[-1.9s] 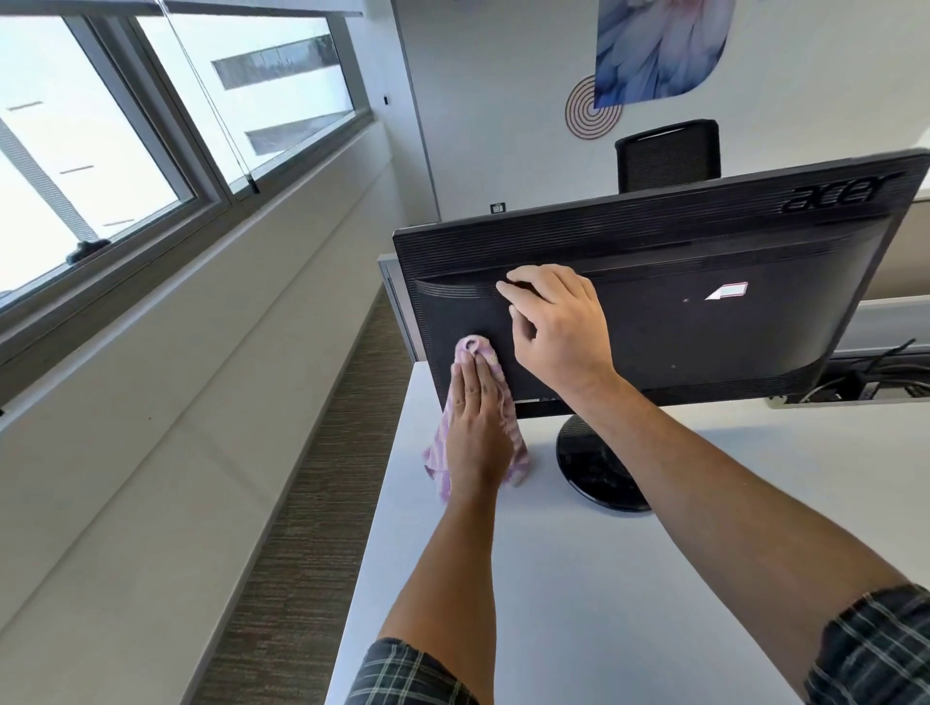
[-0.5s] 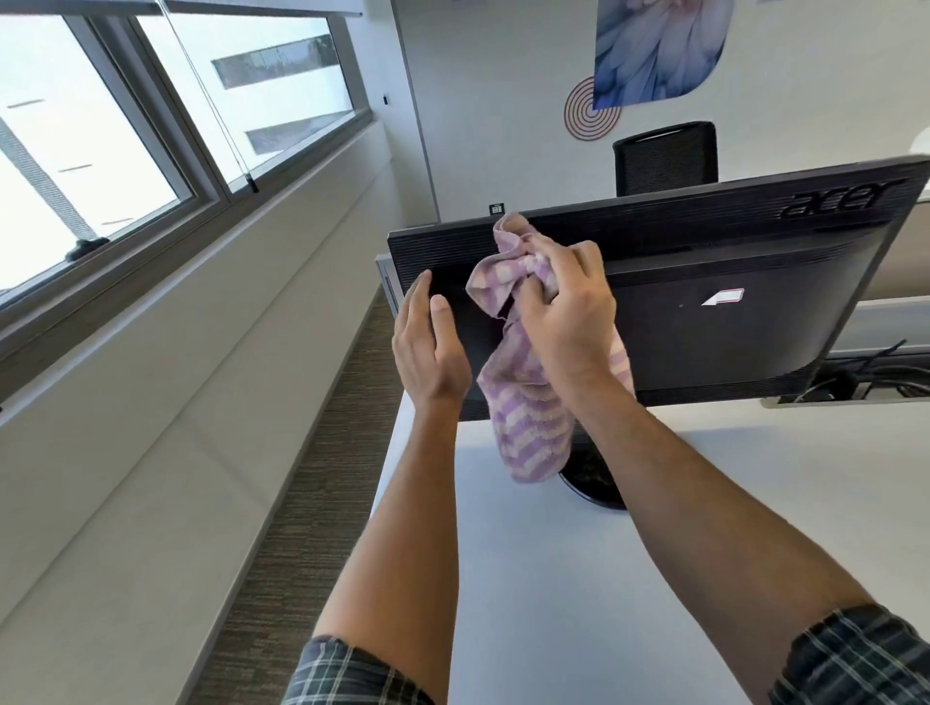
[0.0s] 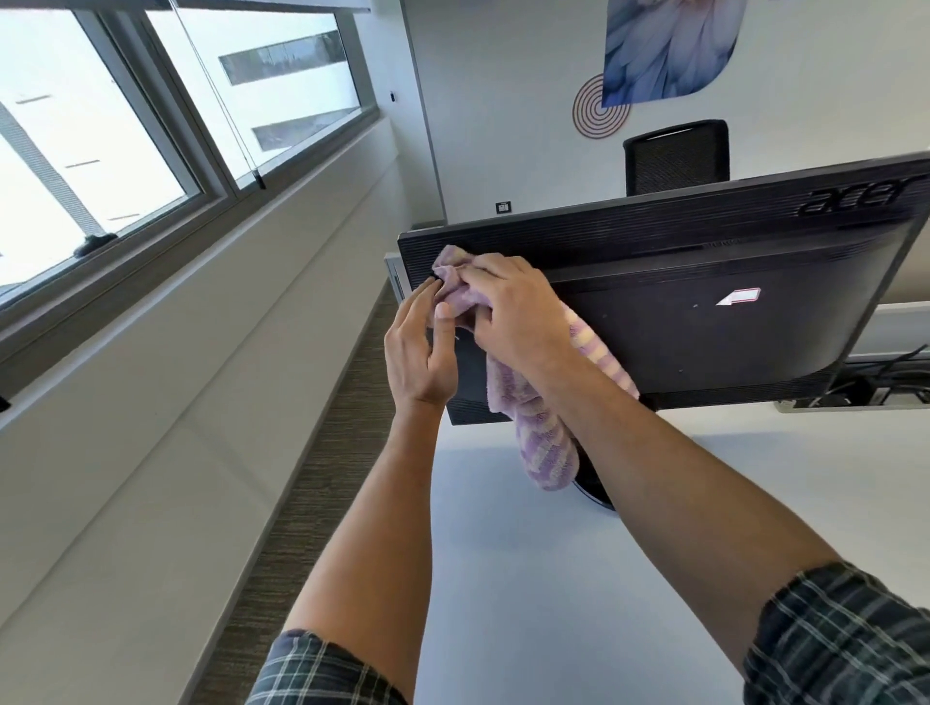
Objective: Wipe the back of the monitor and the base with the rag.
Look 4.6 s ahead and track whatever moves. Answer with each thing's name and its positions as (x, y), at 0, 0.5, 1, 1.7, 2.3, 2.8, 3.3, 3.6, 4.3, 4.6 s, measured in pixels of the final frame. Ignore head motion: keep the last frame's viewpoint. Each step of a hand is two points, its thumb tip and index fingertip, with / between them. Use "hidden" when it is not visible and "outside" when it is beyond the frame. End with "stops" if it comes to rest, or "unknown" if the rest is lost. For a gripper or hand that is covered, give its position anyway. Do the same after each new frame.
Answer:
pink and purple zigzag rag: (526, 378) (557, 410) (508, 362) (497, 383) (546, 441) (579, 467) (622, 452) (609, 459) (611, 428) (613, 424)
left hand: (437, 299)/(446, 288) (478, 393)/(441, 357) (515, 352)/(480, 312) (427, 325)/(422, 301) (424, 345)/(426, 315) (447, 378)/(433, 348) (630, 470)/(620, 443) (668, 495)/(644, 469) (584, 448)/(587, 431) (601, 457)/(594, 424)
right hand: (473, 302)/(462, 278) (486, 399)/(459, 378) (508, 334)/(501, 309) (483, 347)/(463, 309) (479, 423)/(452, 395) (596, 429)/(589, 416) (642, 436)/(645, 400) (640, 446)/(619, 405) (638, 428)/(645, 401) (624, 433)/(640, 400)

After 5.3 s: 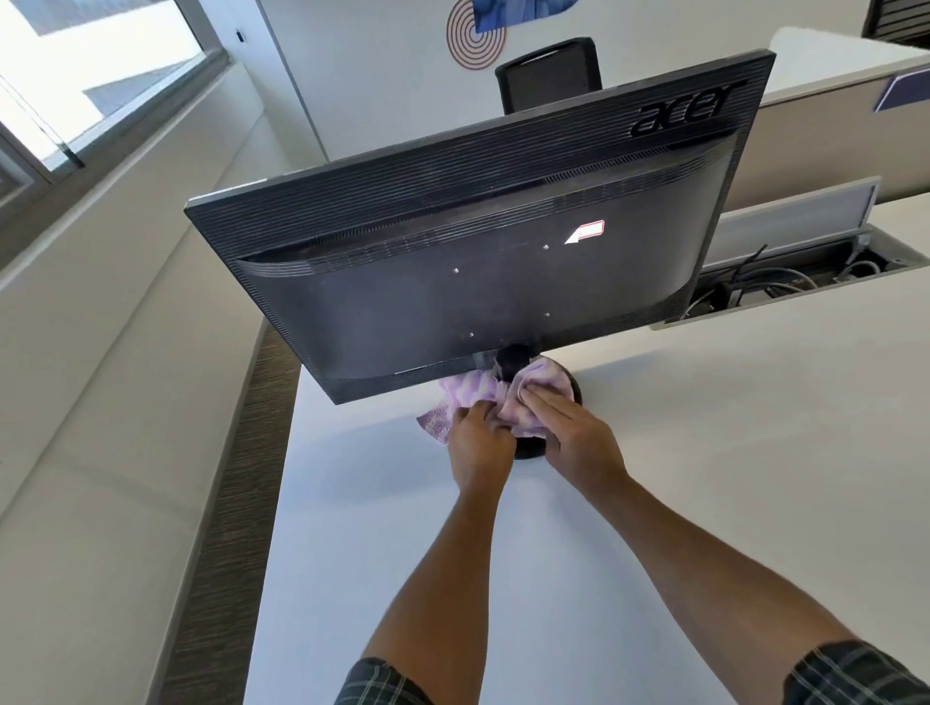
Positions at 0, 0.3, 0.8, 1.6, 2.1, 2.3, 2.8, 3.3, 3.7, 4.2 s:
pink and purple zigzag rag: (501, 398) (499, 373) (494, 393) (511, 369) (488, 382) (488, 389) (505, 421) (478, 409) (477, 435) (521, 420)
left hand: (493, 427)/(496, 405) (480, 393)/(479, 361) (495, 429)/(510, 410) (488, 405)/(490, 390) (496, 417)/(508, 409) (496, 429)/(503, 423) (495, 445)/(490, 415) (460, 422)/(451, 423) (490, 459)/(477, 424) (502, 468)/(496, 436)
right hand: (538, 417)/(534, 386) (518, 376)/(516, 351) (510, 417)/(497, 359) (520, 388)/(516, 356) (505, 411)/(484, 375) (512, 418)/(492, 393) (517, 458)/(498, 409) (480, 436)/(464, 407) (498, 460)/(480, 421) (569, 432)/(570, 391)

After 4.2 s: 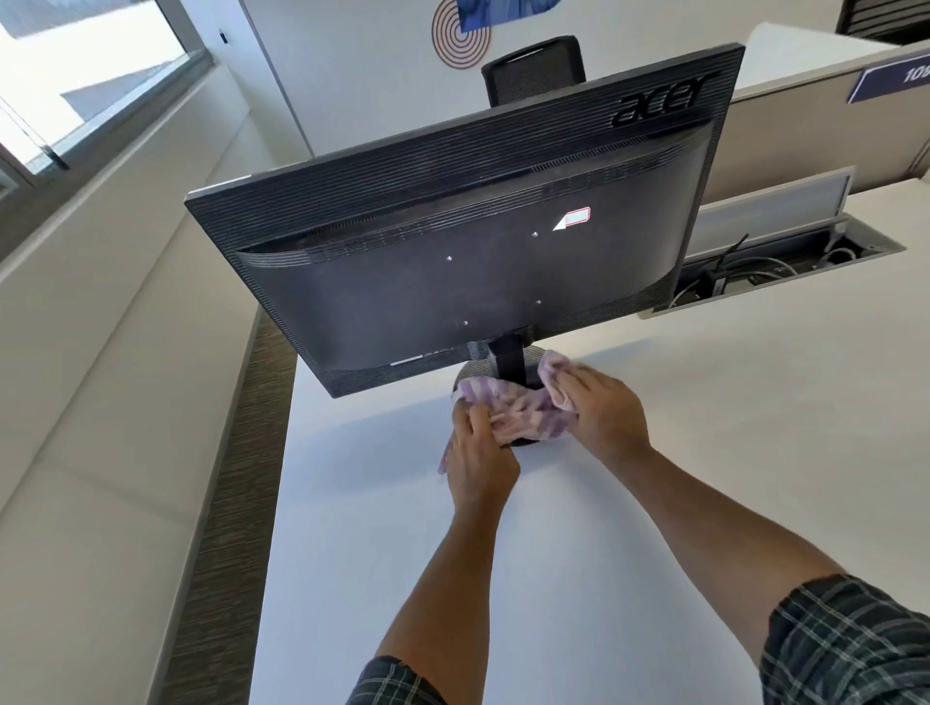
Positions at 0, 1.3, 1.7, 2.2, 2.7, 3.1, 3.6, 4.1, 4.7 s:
pink and purple zigzag rag: (516, 407) (510, 394) (507, 401) (517, 418) (462, 408) (510, 430) (500, 404) (531, 437) (512, 440)
left hand: (499, 454)/(491, 423) (482, 433)/(469, 401) (514, 438)/(474, 377) (507, 453)/(505, 433) (470, 436)/(454, 401) (510, 459)/(511, 406) (488, 439)/(469, 398) (510, 465)/(517, 454) (477, 445)/(478, 453)
right hand: (562, 418)/(562, 378) (550, 403)/(551, 361) (532, 416)/(531, 369) (548, 426)/(541, 404) (481, 445)/(474, 396) (549, 447)/(528, 424) (540, 411)/(534, 375) (563, 447)/(568, 433) (520, 449)/(532, 436)

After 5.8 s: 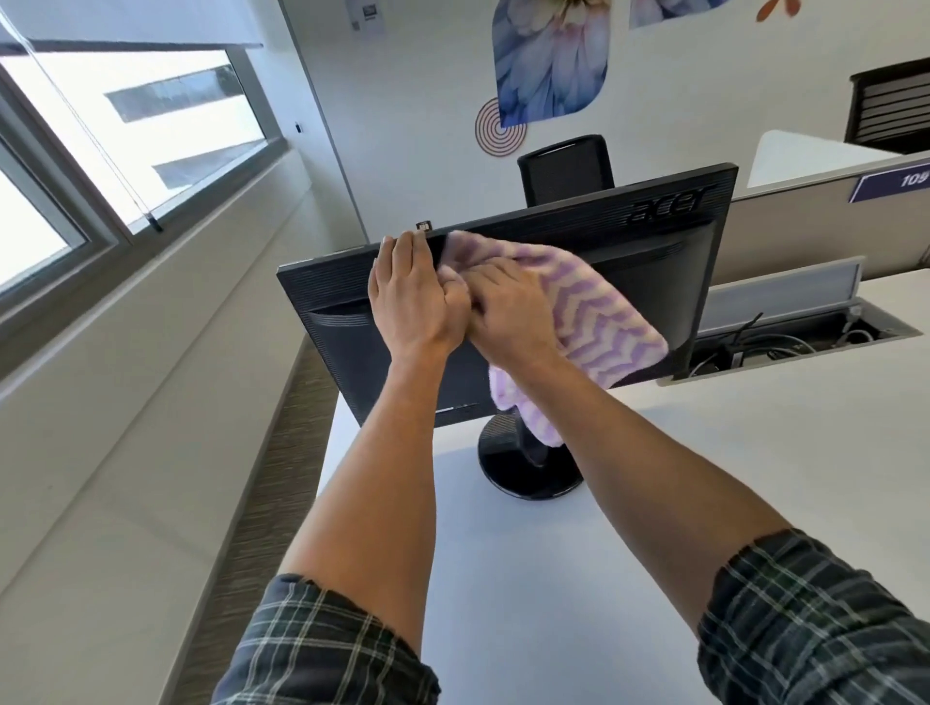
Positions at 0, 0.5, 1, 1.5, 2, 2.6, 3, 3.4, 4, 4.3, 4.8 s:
pink and purple zigzag rag: (574, 320) (595, 327) (589, 318) (590, 335) (545, 420) (586, 441) (589, 467) (552, 469) (571, 446) (577, 449) (572, 509)
left hand: (438, 276)/(413, 237) (430, 294)/(412, 238) (423, 288)/(413, 245) (425, 293)/(413, 240) (425, 297)/(411, 239) (444, 331)/(420, 258) (494, 508)/(494, 480) (496, 504)/(482, 462) (549, 505)/(528, 469) (540, 514)/(536, 482) (551, 475)/(546, 479)
right hand: (462, 284)/(459, 290) (609, 267)/(600, 251) (498, 300)/(471, 280) (591, 288)/(566, 257) (543, 444)/(502, 422) (571, 464)/(556, 445) (546, 487)/(540, 477) (490, 479)/(487, 457) (577, 478)/(568, 450) (552, 468)/(549, 451) (564, 482)/(558, 492)

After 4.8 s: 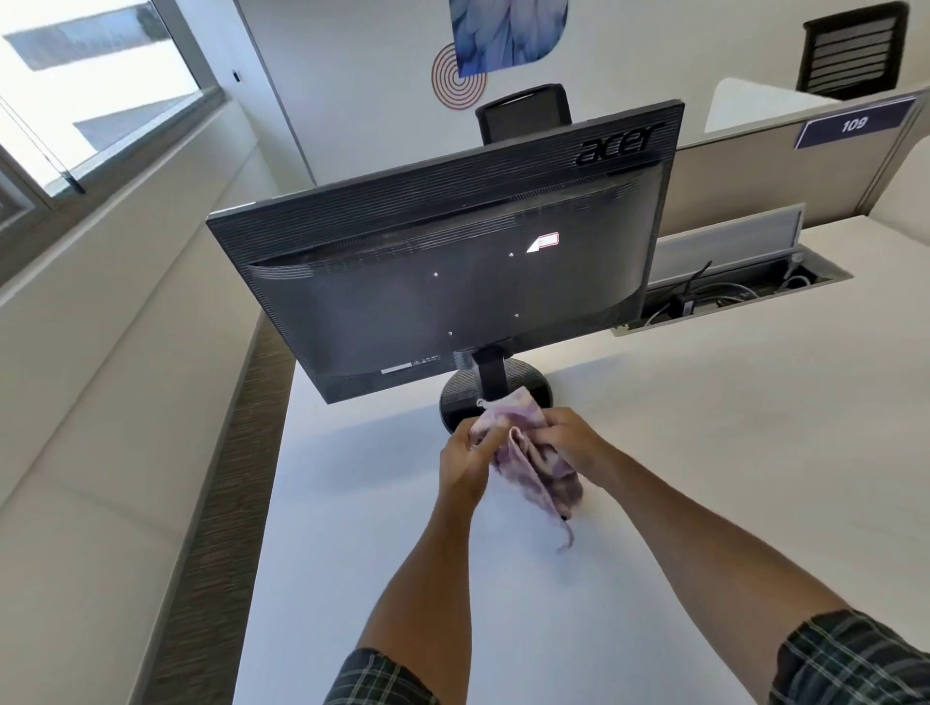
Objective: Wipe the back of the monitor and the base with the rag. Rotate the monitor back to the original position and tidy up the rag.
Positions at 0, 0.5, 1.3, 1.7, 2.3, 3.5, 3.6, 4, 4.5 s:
pink and purple zigzag rag: (529, 454) (602, 448) (654, 469) (682, 480) (778, 491) (783, 429) (789, 429) (817, 420) (778, 415)
left hand: (507, 422)/(504, 428) (577, 419)/(587, 431) (618, 406)/(628, 408) (673, 407)/(688, 400) (749, 510)/(716, 484) (747, 475)/(737, 453) (776, 501)/(758, 466) (772, 495)/(766, 445) (614, 429)/(611, 453)
right hand: (521, 429)/(515, 439) (601, 378)/(599, 369) (746, 391)/(735, 394) (695, 413)/(675, 381) (766, 406)/(750, 400) (790, 438)/(791, 405) (800, 429)/(801, 402) (836, 423)/(841, 434) (712, 405)/(706, 407)

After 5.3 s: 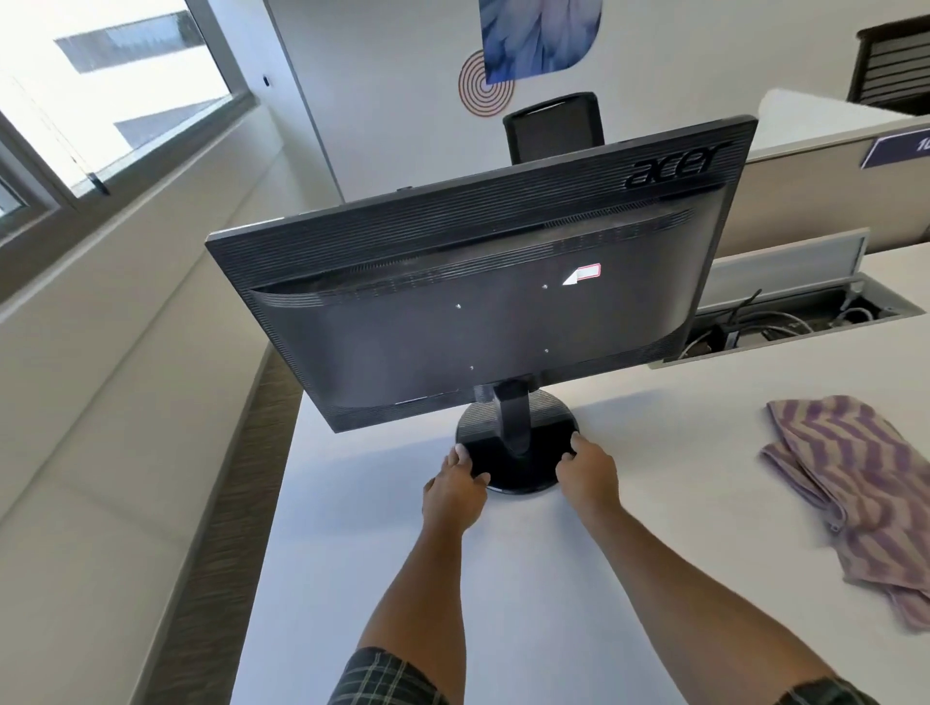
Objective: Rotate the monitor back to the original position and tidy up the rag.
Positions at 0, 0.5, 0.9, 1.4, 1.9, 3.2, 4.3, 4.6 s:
black Acer monitor: (500, 282) (498, 282) (480, 288) (432, 329) (429, 331) (445, 352) (455, 419) (467, 427)
left hand: (482, 472)/(459, 445) (501, 476)/(460, 450) (536, 513)/(480, 465) (579, 525)/(522, 470) (508, 504)/(491, 472) (587, 533)/(554, 480) (429, 349)/(444, 355) (473, 344)/(455, 398)
right hand: (573, 464)/(576, 438) (573, 458)/(570, 433) (572, 439)/(573, 413) (539, 410)/(546, 393) (520, 477)/(523, 465) (566, 487)/(550, 461) (458, 630)/(487, 594) (467, 620)/(497, 603)

